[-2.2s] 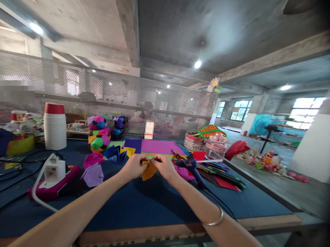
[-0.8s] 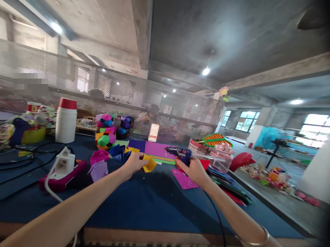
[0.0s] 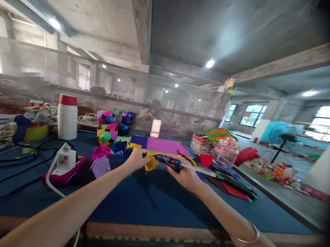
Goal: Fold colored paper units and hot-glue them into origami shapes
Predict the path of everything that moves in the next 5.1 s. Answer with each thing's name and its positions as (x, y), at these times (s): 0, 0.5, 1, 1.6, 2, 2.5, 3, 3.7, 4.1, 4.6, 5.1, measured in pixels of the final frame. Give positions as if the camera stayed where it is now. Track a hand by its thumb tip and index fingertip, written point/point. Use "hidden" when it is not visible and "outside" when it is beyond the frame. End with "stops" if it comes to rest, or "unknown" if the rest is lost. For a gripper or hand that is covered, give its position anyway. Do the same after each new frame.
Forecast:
yellow folded paper unit: (151, 163) (151, 163) (150, 162) (151, 160) (151, 161) (153, 163) (153, 166) (150, 170) stops
dark blue hot glue gun: (172, 163) (172, 164) (172, 163) (180, 162) (196, 168) stops
left hand: (148, 159)/(147, 161) (149, 160)/(147, 162) (149, 159)/(149, 160) (150, 157)/(150, 157) (151, 159)/(152, 158) (153, 161)/(153, 160) (155, 164)/(157, 161) (151, 168)/(155, 167) (152, 167)/(153, 169) (152, 162)/(152, 165) (153, 163)/(154, 166)
right hand: (169, 166)/(169, 159) (169, 167)/(169, 160) (169, 167)/(169, 161) (177, 166)/(177, 160) (192, 173)/(193, 172) (207, 186)/(207, 187) (158, 156)/(157, 159) (155, 166)/(157, 169) (158, 166)/(159, 170) (159, 161)/(158, 166) (159, 165)/(158, 168)

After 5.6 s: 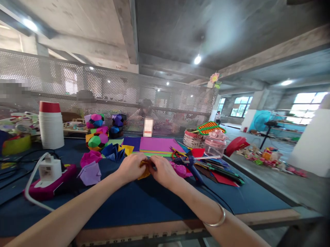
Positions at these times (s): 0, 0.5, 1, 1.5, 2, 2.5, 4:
yellow folded paper unit: (145, 171) (144, 165) (143, 159) (144, 164) (145, 166) (135, 152) (137, 162)
left hand: (143, 165)/(148, 165) (144, 163)/(144, 166) (140, 155)/(142, 154) (145, 159)/(148, 162) (147, 163)/(149, 166) (140, 148)/(140, 149) (144, 149)/(145, 156)
right hand: (151, 166)/(149, 166) (151, 163)/(150, 166) (149, 160)/(149, 160) (153, 161)/(151, 161) (151, 162)/(149, 163) (153, 157)/(149, 159) (153, 160)/(150, 159)

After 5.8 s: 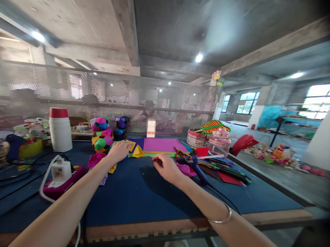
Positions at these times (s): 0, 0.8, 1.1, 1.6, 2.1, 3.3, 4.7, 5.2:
yellow folded paper unit: (138, 152) (148, 165) (143, 164) (146, 163) (146, 164) (147, 164) stops
yellow folded paper unit: (131, 145) (140, 149) (142, 150) (140, 150) (143, 158) (146, 157) (147, 160) (147, 161)
left hand: (131, 144)/(133, 145) (140, 143)/(141, 149) (140, 151)/(143, 149) (136, 150)/(141, 147) (141, 164)/(149, 159) (145, 162)/(151, 152) (149, 156)/(148, 157) (151, 157)/(150, 157)
right hand: (156, 163)/(153, 162) (157, 163)/(153, 161) (156, 161)/(154, 161) (152, 161)/(149, 160) (151, 160)/(150, 157) (150, 160)/(149, 157) (152, 157)/(149, 155) (153, 158)/(150, 158)

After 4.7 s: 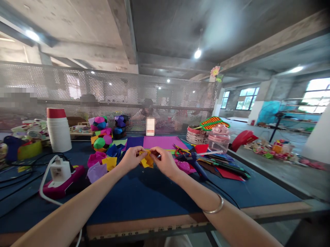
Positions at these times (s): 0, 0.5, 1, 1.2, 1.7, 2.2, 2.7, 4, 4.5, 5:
yellow folded paper unit: (147, 161) (148, 162) (147, 163) (148, 163) (148, 163) (149, 165) (151, 169) (148, 160) (148, 160) (147, 162)
yellow folded paper unit: (146, 158) (146, 159) (146, 160) (147, 161) (146, 161) (148, 162) (151, 167) (147, 157) (148, 156) (146, 160)
left hand: (148, 154)/(148, 155) (150, 155)/(150, 155) (150, 155)/(150, 157) (150, 155)/(149, 157) (150, 158)/(149, 159) (147, 158)/(148, 159) (146, 161)/(147, 165) (146, 152)/(148, 154) stops
right hand: (151, 155)/(148, 153) (152, 156)/(149, 156) (152, 157)/(149, 160) (152, 158)/(150, 163) (153, 159)/(149, 160) (152, 158)/(151, 159) (153, 161)/(153, 162) (154, 156)/(151, 154) (155, 155)/(151, 148) (153, 157)/(149, 157)

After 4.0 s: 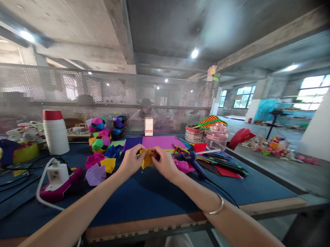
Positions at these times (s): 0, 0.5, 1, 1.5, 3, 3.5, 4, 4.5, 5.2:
yellow folded paper unit: (147, 161) (147, 160) (146, 163) (147, 163) (147, 164) (148, 167) (149, 171) (148, 167) (146, 163)
yellow folded paper unit: (146, 157) (146, 156) (145, 160) (145, 161) (146, 161) (147, 163) (149, 170) (148, 165) (145, 160)
left hand: (145, 152)/(147, 154) (146, 151)/(148, 151) (145, 153)/(147, 152) (148, 156)/(148, 154) (147, 155)/(148, 154) (146, 158)/(147, 158) (147, 160)/(148, 163) (145, 156)/(147, 157) (148, 155)/(150, 154)
right hand: (153, 156)/(149, 154) (153, 156)/(150, 149) (151, 157)/(148, 157) (153, 157)/(147, 159) (151, 155)/(150, 157) (152, 157)/(150, 159) (151, 160)/(151, 161) (151, 155)/(150, 156) (151, 157)/(152, 158)

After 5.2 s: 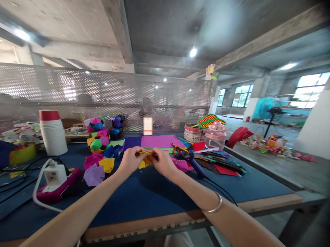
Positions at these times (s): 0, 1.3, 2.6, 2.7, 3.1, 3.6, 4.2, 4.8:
yellow folded paper unit: (145, 163) (145, 162) (146, 164) (147, 165) (147, 167) (149, 170) (145, 156) (148, 162)
yellow folded paper unit: (144, 160) (144, 160) (145, 162) (146, 162) (146, 165) (149, 168) (145, 152) (146, 159)
left hand: (147, 154)/(149, 153) (147, 155)/(148, 154) (147, 157)/(148, 156) (146, 157)/(148, 156) (146, 158)/(148, 159) (147, 160)/(148, 161) (143, 153)/(143, 149) (149, 159)/(150, 155)

